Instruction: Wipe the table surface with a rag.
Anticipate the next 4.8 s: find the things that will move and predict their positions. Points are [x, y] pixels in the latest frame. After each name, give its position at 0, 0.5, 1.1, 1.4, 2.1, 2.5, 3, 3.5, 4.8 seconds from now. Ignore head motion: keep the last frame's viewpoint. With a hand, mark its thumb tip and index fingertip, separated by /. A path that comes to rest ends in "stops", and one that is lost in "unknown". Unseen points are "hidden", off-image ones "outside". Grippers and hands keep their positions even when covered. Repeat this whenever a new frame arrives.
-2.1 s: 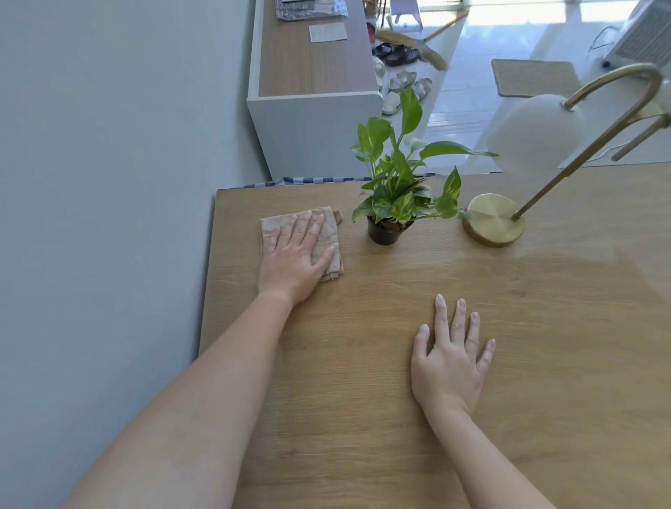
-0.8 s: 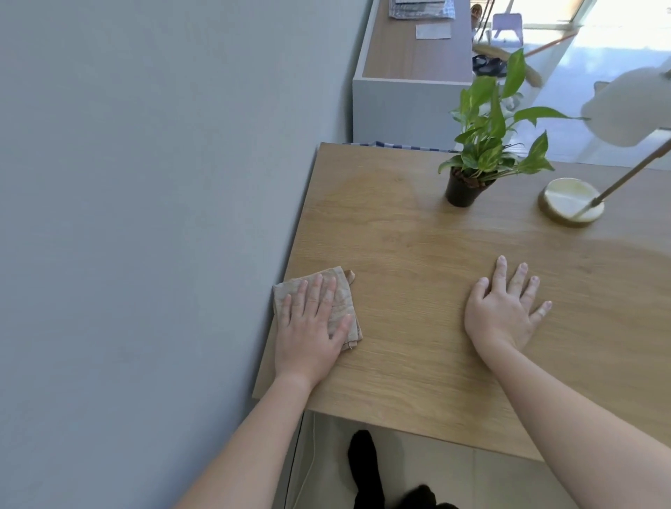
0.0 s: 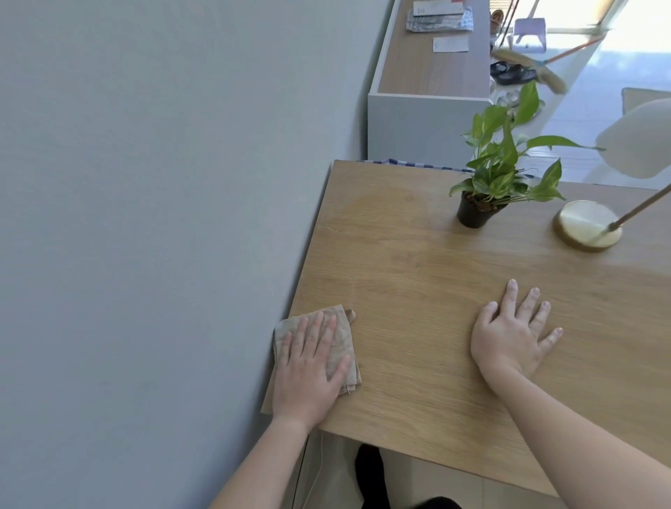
beige folded rag: [317, 354] [330, 277] [317, 347] [312, 360] [328, 260] [350, 186] [385, 217] [408, 204] [366, 230]
left hand: [344, 357]/[329, 317] [350, 279]/[341, 247] [342, 354]/[335, 314] [339, 358]/[309, 328] [353, 259]/[330, 232] [373, 182]/[351, 164] [409, 216]/[391, 193] [430, 200]/[414, 179] [389, 231]/[378, 207]
right hand: [498, 306]/[518, 285] [498, 304]/[519, 283] [496, 306]/[517, 285] [492, 304]/[517, 286] [458, 293]/[477, 266] [459, 292]/[476, 266] [462, 293]/[478, 267] stops

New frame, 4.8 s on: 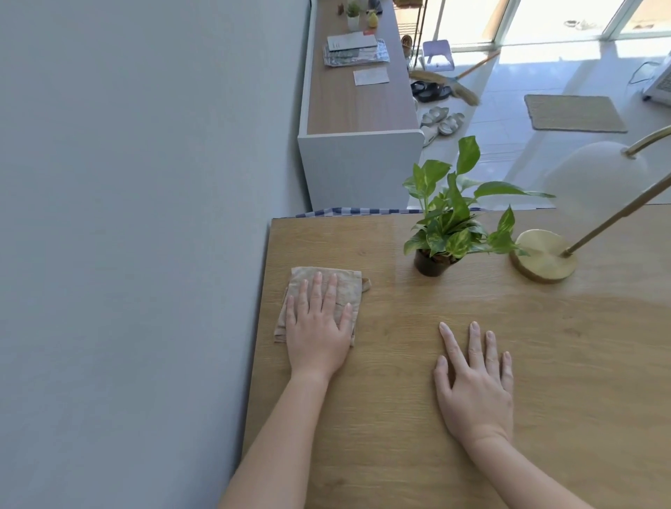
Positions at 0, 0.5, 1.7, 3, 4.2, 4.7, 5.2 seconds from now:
beige folded rag: [321, 305] [297, 237] [276, 499] outside [509, 463] [588, 419] [651, 482]
left hand: [346, 303]/[329, 274] [319, 231]/[303, 211] [306, 493]/[279, 448] outside/[292, 469] [397, 448]/[384, 406] [398, 447]/[385, 405] [419, 425]/[398, 389]
right hand: [442, 360]/[448, 324] [443, 361]/[448, 326] [448, 374]/[450, 338] outside/[366, 488] [466, 447]/[465, 402] [550, 396]/[552, 360] [612, 465]/[602, 417]

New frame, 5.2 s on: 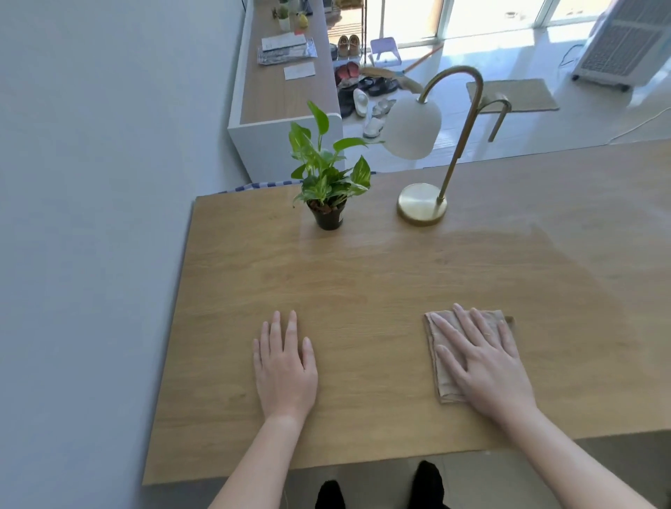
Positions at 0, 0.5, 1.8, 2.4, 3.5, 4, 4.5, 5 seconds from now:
beige folded rag: [470, 354] [439, 291] [522, 173] [501, 223] [495, 212] [574, 295] [665, 396] [621, 322]
left hand: [303, 339]/[289, 315] [312, 330]/[294, 306] [430, 266]/[405, 244] [430, 265]/[404, 244] [430, 266]/[404, 244] [431, 267]/[406, 245] [468, 293]/[448, 265] [470, 291]/[449, 262]
right hand: [444, 346]/[441, 313] [410, 284]/[409, 256] [499, 161]/[498, 150] [475, 216]/[470, 194] [471, 204]/[465, 186] [544, 285]/[539, 259] [632, 387]/[619, 351] [591, 312]/[580, 283]

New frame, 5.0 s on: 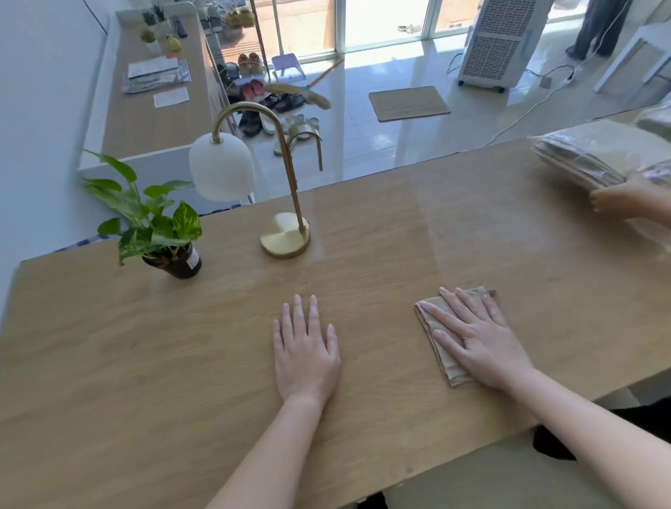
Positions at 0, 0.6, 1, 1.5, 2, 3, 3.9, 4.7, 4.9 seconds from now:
beige folded rag: [464, 335] [428, 243] [411, 206] [405, 195] [386, 261] [281, 297] [165, 283] [156, 270] [158, 296]
left hand: [329, 326]/[309, 297] [333, 319]/[312, 289] [335, 319]/[313, 290] [335, 317]/[312, 288] [328, 322]/[307, 294] [82, 416]/[52, 398] [84, 415]/[53, 396] [91, 408]/[60, 386] [83, 408]/[55, 389]
right hand: [439, 329]/[429, 299] [401, 232]/[392, 213] [384, 194]/[376, 178] [377, 184]/[373, 167] [353, 251]/[354, 227] [214, 298]/[221, 268] [75, 291]/[79, 267] [67, 277]/[74, 251] [65, 310]/[70, 282]

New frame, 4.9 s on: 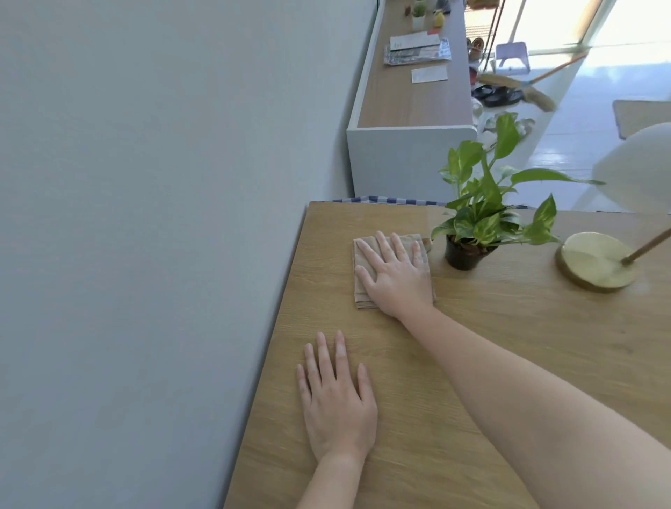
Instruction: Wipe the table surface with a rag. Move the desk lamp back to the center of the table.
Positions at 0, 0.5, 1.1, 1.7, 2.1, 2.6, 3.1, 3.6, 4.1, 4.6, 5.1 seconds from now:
beige folded rag: [392, 271] [438, 386] [550, 402] [517, 492] [513, 498] [513, 507] [507, 500] stops
brass desk lamp with white globe shade: [645, 236] [645, 236] [645, 236] [645, 236] [645, 236] [645, 236] [645, 236] [645, 236] outside outside outside
left hand: [363, 363]/[339, 332] [337, 431]/[313, 389] [337, 457]/[312, 412] [338, 460]/[314, 414] [338, 461]/[313, 414] [375, 451]/[358, 415] [586, 334]/[558, 301] outside outside outside outside
right hand: [361, 264]/[363, 238] [399, 394]/[402, 351] [520, 403]/[533, 364] outside/[488, 458] outside/[488, 466] outside/[546, 472] outside outside [663, 235]/[649, 239] outside/[666, 265] outside

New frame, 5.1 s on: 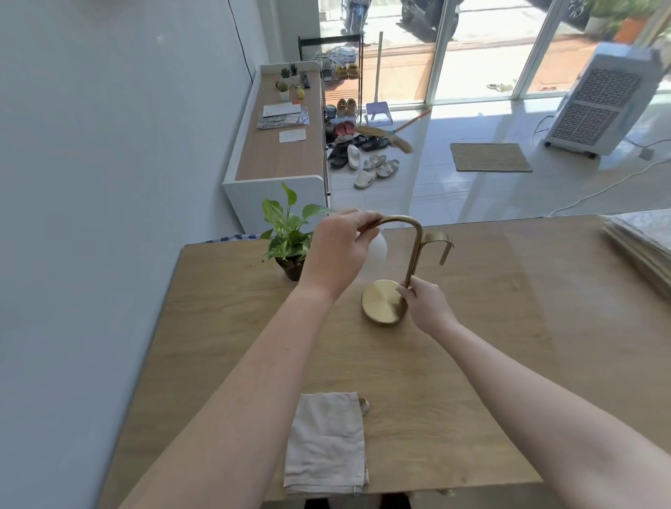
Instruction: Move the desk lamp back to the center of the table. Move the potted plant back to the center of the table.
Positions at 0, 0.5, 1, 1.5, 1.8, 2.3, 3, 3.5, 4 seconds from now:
brass desk lamp with white globe shade: [411, 264] [420, 308] [423, 314] [422, 312] [419, 319] stops
green plant in small black pot: [289, 239] [289, 239] [289, 239] [289, 239] [289, 239] [289, 239] [289, 239] [286, 241] [279, 271]
left hand: [374, 229]/[381, 215] [382, 282]/[388, 266] [387, 290]/[395, 274] [391, 292]/[392, 274] [305, 272]/[310, 264] [233, 273]/[249, 274] [255, 251]/[272, 255] [254, 252]/[273, 256] [242, 286]/[265, 286]
right hand: [403, 287]/[404, 298] [407, 332]/[409, 344] [408, 337]/[410, 349] [408, 342]/[409, 347] [395, 357]/[403, 366] [315, 289]/[310, 283] [322, 265]/[311, 262] [312, 255]/[305, 259] [304, 289]/[298, 289]

